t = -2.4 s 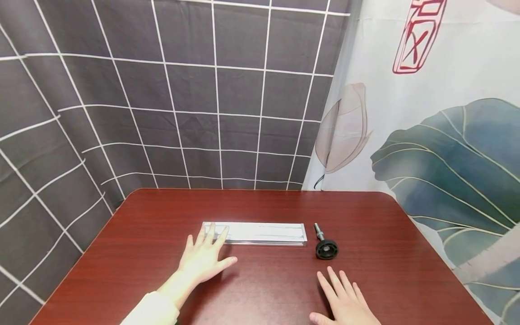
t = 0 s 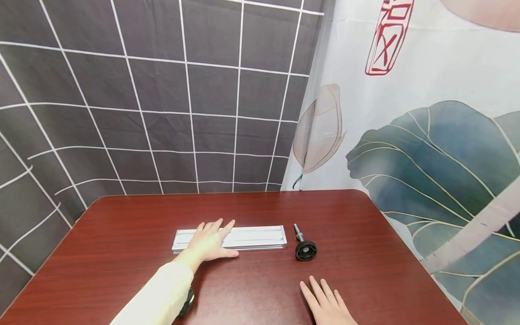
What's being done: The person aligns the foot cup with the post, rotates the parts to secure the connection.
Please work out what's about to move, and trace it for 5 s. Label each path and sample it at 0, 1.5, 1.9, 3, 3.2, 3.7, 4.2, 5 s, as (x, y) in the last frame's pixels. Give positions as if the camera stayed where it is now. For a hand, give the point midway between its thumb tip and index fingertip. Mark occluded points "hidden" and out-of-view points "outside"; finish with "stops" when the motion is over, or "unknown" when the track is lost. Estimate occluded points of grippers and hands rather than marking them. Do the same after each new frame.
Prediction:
silver aluminum post: (230, 238) (228, 240) (225, 244) (216, 265) (216, 267) (215, 271) (214, 273) (216, 277)
left hand: (239, 238) (234, 245) (229, 248) (217, 268) (217, 271) (215, 275) (213, 277) (212, 282)
right hand: (301, 307) (301, 301) (300, 299) (313, 272) (321, 264) (315, 252) (310, 248) (310, 246)

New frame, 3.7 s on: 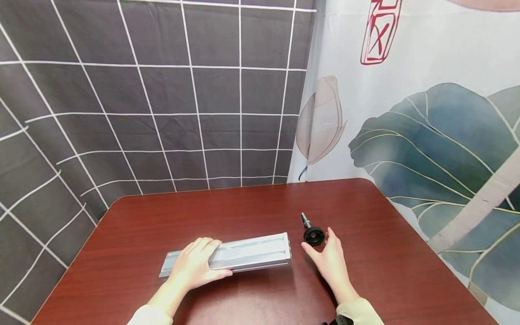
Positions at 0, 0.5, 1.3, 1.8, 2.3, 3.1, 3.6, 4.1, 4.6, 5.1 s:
black foot cup with threaded bolt: (311, 232) (310, 232) (310, 230) (310, 231) (315, 230) (322, 230) (328, 225) (327, 235) (325, 242) (323, 243)
right hand: (321, 238) (316, 234) (316, 233) (316, 235) (320, 233) (330, 232) (342, 227) (341, 234) (337, 240) (336, 240)

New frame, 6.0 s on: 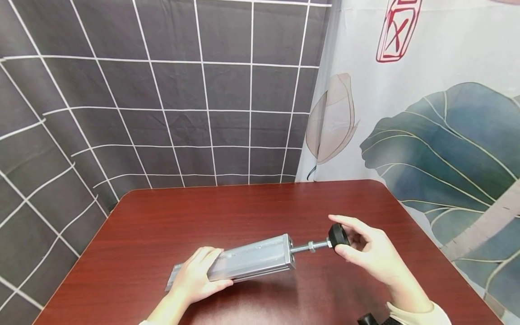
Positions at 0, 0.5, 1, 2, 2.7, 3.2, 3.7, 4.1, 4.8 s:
black foot cup with threaded bolt: (326, 243) (325, 240) (325, 240) (325, 242) (324, 247) (324, 251) stops
left hand: (231, 269) (232, 268) (231, 266) (241, 265) (240, 269) stops
right hand: (338, 233) (338, 232) (334, 234) (334, 236) (330, 241) (334, 246) (348, 253) (344, 258) (341, 250)

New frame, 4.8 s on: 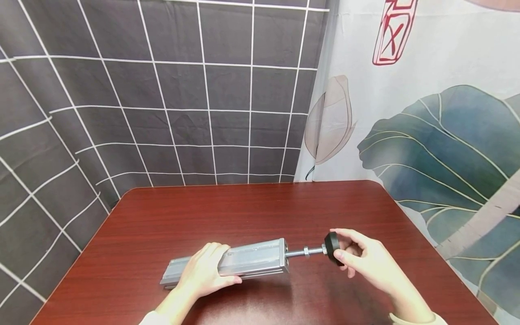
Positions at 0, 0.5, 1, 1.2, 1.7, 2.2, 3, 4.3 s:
right hand: (337, 245) (344, 257) (342, 253) (340, 249) (340, 246) (345, 255) (338, 250) (333, 244)

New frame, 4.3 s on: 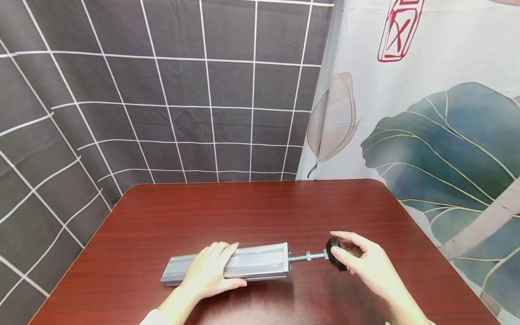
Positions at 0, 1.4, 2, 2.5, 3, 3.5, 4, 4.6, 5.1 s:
right hand: (336, 244) (340, 257) (344, 256) (347, 270) (344, 261) (342, 256) (345, 270) (340, 260) (341, 256)

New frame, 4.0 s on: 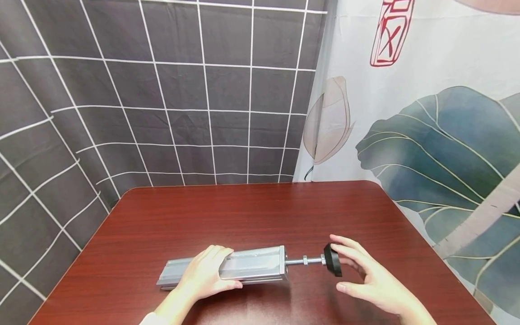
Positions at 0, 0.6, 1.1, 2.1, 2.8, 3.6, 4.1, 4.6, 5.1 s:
right hand: (340, 267) (336, 258) (336, 254) (335, 259) (338, 258) (337, 266) (335, 262) (337, 269) (335, 261)

